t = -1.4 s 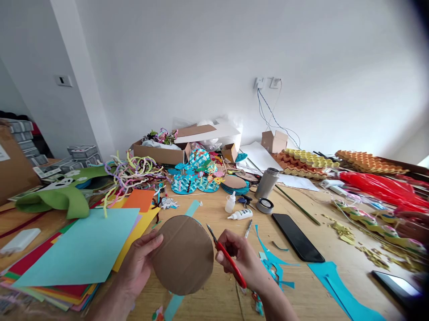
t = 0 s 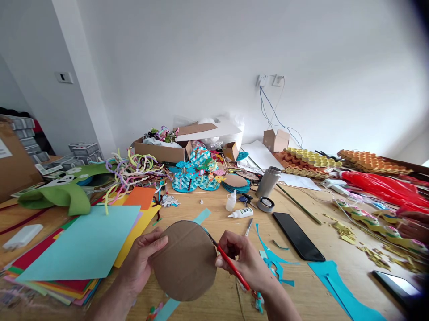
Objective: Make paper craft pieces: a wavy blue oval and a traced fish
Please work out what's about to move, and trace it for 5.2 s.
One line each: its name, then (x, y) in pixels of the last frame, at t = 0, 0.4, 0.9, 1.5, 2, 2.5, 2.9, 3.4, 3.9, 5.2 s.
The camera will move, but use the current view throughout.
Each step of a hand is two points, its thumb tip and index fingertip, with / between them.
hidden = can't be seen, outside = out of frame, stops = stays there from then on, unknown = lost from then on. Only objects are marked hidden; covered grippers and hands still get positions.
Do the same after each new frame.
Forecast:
cardboard disc with wavy blue paper: (185, 260) (184, 260) (184, 260) (184, 269) (183, 270) (183, 272) (184, 274) (183, 275) (183, 279) (177, 230)
red-handled scissors: (228, 259) (227, 260) (226, 260) (228, 262) (227, 263) (227, 263) (226, 263) (227, 264) (227, 265) (234, 234)
left hand: (167, 238)/(166, 233) (167, 238)/(166, 233) (167, 237)/(165, 233) (169, 241)/(169, 242) (170, 243)/(171, 243) (171, 243)/(171, 247) (171, 244)/(170, 245) (172, 245)/(168, 253) (174, 247)/(164, 260) (156, 225)/(157, 215)
right hand: (210, 264)/(225, 258) (209, 264)/(226, 258) (208, 264)/(227, 258) (211, 267)/(226, 262) (210, 266)/(224, 263) (209, 271)/(226, 263) (210, 272)/(226, 263) (210, 273)/(227, 264) (211, 275)/(228, 266) (217, 237)/(227, 233)

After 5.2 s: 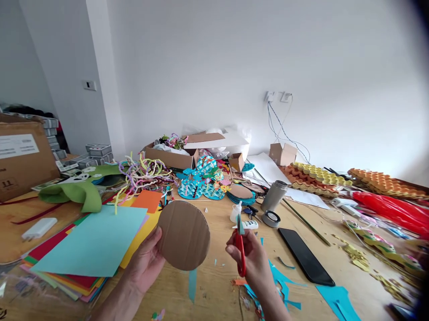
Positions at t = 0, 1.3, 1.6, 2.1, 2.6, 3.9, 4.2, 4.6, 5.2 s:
cardboard disc with wavy blue paper: (184, 235) (198, 237) (189, 244) (189, 237) (182, 228) (190, 247) stops
red-handled scissors: (241, 244) (212, 279) (200, 284) (229, 289) (229, 255) (232, 264) stops
left hand: (165, 228)/(165, 218) (172, 251)/(173, 242) (180, 267)/(196, 261) (172, 251)/(180, 246) (161, 229)/(157, 227) (168, 236)/(165, 234) stops
right hand: (224, 246)/(234, 243) (218, 276)/(210, 270) (207, 284)/(197, 276) (218, 268)/(221, 277) (216, 244)/(223, 249) (214, 258)/(227, 259) stops

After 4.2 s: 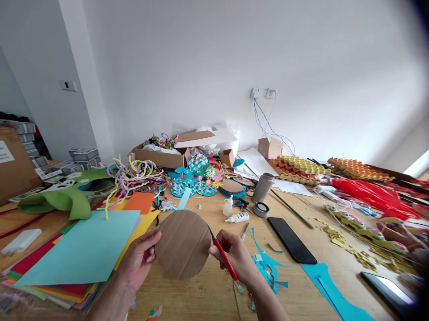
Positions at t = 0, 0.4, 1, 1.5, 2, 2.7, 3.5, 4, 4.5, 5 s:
cardboard disc with wavy blue paper: (183, 244) (183, 245) (183, 246) (183, 246) (184, 246) (185, 249) (186, 254) (186, 257) (188, 263) (188, 270)
red-handled scissors: (223, 254) (224, 254) (224, 254) (225, 254) (224, 255) (228, 253) (227, 259) (228, 260) (229, 258) (229, 264)
left hand: (161, 234)/(158, 233) (161, 234)/(158, 234) (162, 234)/(158, 233) (161, 235)/(158, 233) (162, 234)/(159, 233) (163, 236)/(160, 234) (165, 240)/(162, 236) (166, 239)/(163, 236) (168, 242)/(165, 239) (171, 246)/(169, 243)
right hand: (206, 251)/(221, 251) (206, 251)/(217, 251) (206, 252)/(219, 251) (207, 253)/(222, 253) (207, 253)/(220, 252) (211, 252)/(223, 251) (209, 258)/(223, 255) (209, 261)/(225, 257) (212, 262)/(227, 256) (210, 269)/(225, 261)

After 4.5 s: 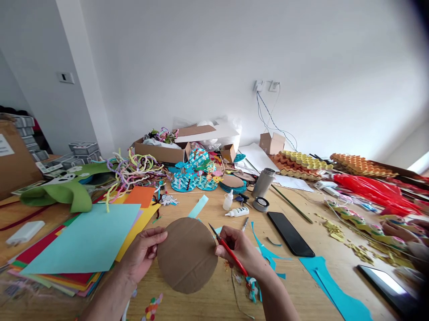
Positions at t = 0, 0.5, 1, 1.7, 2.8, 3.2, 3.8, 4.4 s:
cardboard disc with wavy blue paper: (188, 255) (188, 261) (187, 263) (188, 266) (188, 272) (188, 275) (186, 279) (186, 281)
red-handled scissors: (229, 251) (228, 256) (228, 258) (227, 258) (227, 260) (227, 262) stops
left hand: (168, 235)/(165, 232) (171, 239)/(169, 236) (172, 239)/(170, 236) (172, 240)/(170, 239) (173, 244)/(171, 243) (175, 245)/(172, 244) (175, 248)/(172, 248) (175, 250)/(174, 250)
right hand: (211, 254)/(226, 249) (209, 260)/(224, 253) (209, 264)/(227, 255) (209, 264)/(226, 256) (210, 268)/(226, 259) (208, 272)/(224, 260) stops

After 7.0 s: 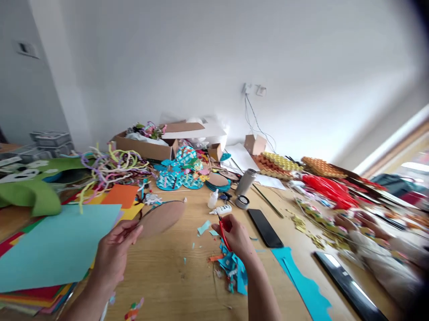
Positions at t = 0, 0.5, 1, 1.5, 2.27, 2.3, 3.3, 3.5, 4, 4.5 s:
cardboard disc with wavy blue paper: (161, 218) (166, 223) (171, 227) (172, 230) (170, 226) (170, 225) (174, 217) stops
red-handled scissors: (223, 234) (265, 271) (267, 275) (269, 279) stops
right hand: (215, 224)/(223, 227) (263, 272)/(274, 279) unknown

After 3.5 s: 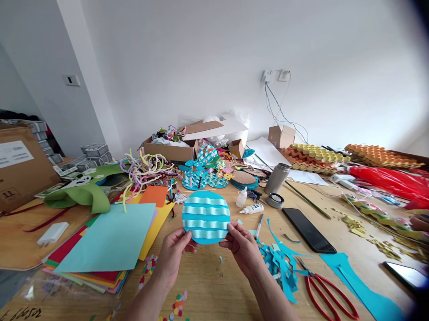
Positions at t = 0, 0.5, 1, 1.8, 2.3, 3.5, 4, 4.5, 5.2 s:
cardboard disc with wavy blue paper: (206, 217) (205, 215) (205, 216) (215, 231) (214, 248) (211, 274) (208, 259) stops
left hand: (195, 231)/(197, 237) (194, 231)/(196, 235) (193, 232)/(195, 236) (200, 239)/(200, 246) (186, 225)/(193, 229) (197, 239)/(196, 246) (193, 232)/(192, 238) (193, 232)/(192, 241) (190, 230)/(190, 242)
right hand: (229, 225)/(224, 224) (223, 230)/(218, 230) (221, 231)/(218, 232) (239, 220)/(237, 227) (232, 224)/(232, 233) (224, 233)/(229, 248) stops

